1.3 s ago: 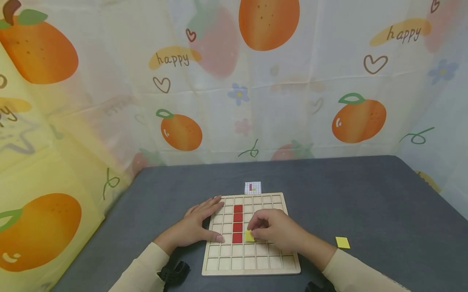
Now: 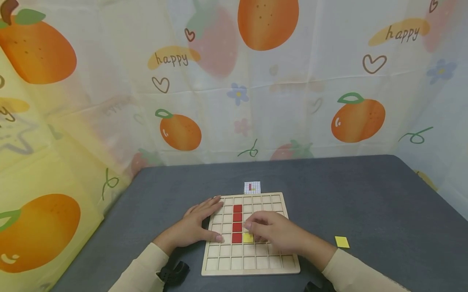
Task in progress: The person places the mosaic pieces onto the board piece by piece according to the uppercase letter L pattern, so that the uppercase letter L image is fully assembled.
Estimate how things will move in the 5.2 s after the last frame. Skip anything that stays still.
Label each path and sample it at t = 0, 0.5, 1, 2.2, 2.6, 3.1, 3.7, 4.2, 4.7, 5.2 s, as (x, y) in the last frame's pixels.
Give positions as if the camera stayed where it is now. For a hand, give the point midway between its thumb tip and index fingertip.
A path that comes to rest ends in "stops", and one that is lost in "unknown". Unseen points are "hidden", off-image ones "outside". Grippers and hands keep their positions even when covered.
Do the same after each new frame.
yellow square tile: (342, 242) (342, 242) (342, 242) (342, 242) (342, 243) (343, 240) (330, 227) (310, 225) (284, 228) hidden
right hand: (240, 226) (251, 210) (278, 202) (331, 222) (332, 237) (334, 239) (321, 226) (302, 223) (278, 225) unknown

